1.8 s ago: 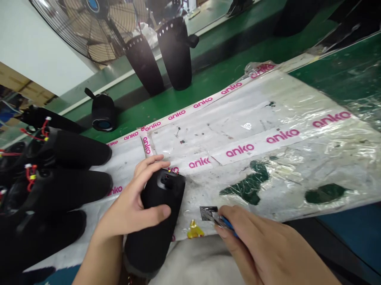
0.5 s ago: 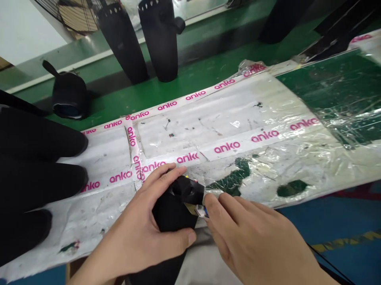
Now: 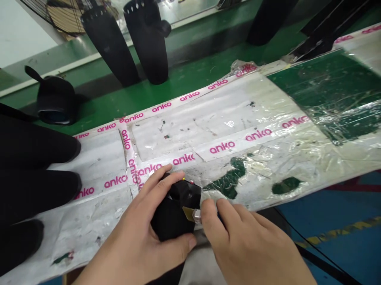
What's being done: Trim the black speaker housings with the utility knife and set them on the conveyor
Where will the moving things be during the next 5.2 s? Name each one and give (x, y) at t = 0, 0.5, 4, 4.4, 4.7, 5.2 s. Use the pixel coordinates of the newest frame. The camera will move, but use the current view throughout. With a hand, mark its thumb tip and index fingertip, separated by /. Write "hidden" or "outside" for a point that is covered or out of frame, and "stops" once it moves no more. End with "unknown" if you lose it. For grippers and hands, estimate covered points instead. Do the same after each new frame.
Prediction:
blue utility knife: (196, 215) (201, 210) hidden (249, 241) (255, 227) (287, 230)
black speaker housing: (171, 222) (174, 237) hidden hidden hidden hidden
black speaker housing: hidden hidden (65, 109) (201, 260) (214, 247) (236, 242)
left hand: (184, 227)/(182, 175) (189, 226)/(186, 176) (60, 84)/outside (210, 243)/(179, 184) (209, 234)/(181, 171) (251, 229)/(219, 172)
right hand: (231, 226)/(205, 204) (233, 234)/(210, 224) unknown

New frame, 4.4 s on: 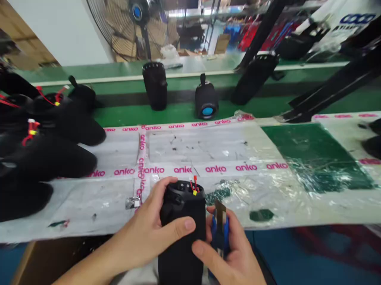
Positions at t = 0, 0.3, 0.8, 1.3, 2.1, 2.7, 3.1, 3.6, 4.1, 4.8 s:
blue utility knife: (220, 231) (228, 229) (249, 234) (279, 236) (245, 239) (216, 215) (215, 214) (214, 216) (228, 222) (211, 215)
black speaker housing: (182, 236) (193, 234) (210, 232) (233, 232) (176, 233) (185, 222) (185, 218) (188, 224) (183, 225) (184, 221)
left hand: (192, 220)/(178, 182) (192, 222)/(182, 173) (223, 223)/(209, 179) (224, 211)/(208, 184) (195, 219)/(187, 196) (205, 230)/(193, 196) (204, 225)/(194, 194) (205, 220)/(199, 198) (202, 220)/(193, 195) (197, 217)/(192, 197)
right hand: (199, 232)/(207, 209) (215, 214)/(216, 207) (226, 228)/(235, 218) (264, 230)/(267, 217) (235, 239)/(227, 216) (239, 221)/(217, 205) (235, 218)/(219, 206) (244, 242)/(220, 215) (242, 225)/(230, 216) (235, 228)/(215, 211)

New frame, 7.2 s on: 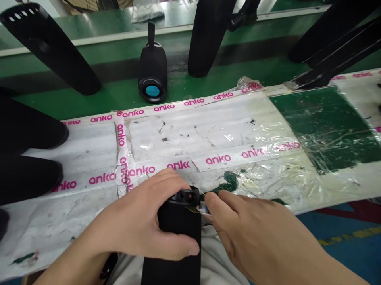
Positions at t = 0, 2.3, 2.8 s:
blue utility knife: (204, 209) hidden (253, 230)
black speaker housing: (175, 241) (200, 266) (220, 268)
left hand: (188, 245)/(185, 211) (190, 252)/(200, 185) (232, 258)/(217, 199)

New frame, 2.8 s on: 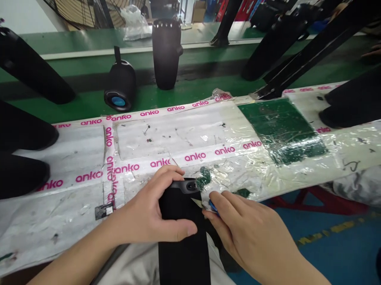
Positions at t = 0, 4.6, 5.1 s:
blue utility knife: (211, 206) hidden (201, 197)

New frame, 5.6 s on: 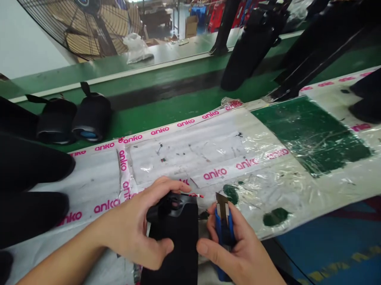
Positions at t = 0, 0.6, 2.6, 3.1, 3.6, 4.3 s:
blue utility knife: (224, 230) (226, 230) hidden (209, 233) (240, 248) (210, 250)
black speaker housing: (173, 244) (190, 252) (185, 241) (185, 245) (163, 249) (170, 259)
left hand: (164, 247)/(189, 193) (182, 253)/(185, 207) (194, 276)/(188, 215) (190, 278)/(185, 218) (149, 247)/(176, 209) (178, 272)/(182, 215)
right hand: (197, 234)/(207, 210) (201, 247)/(204, 219) unknown

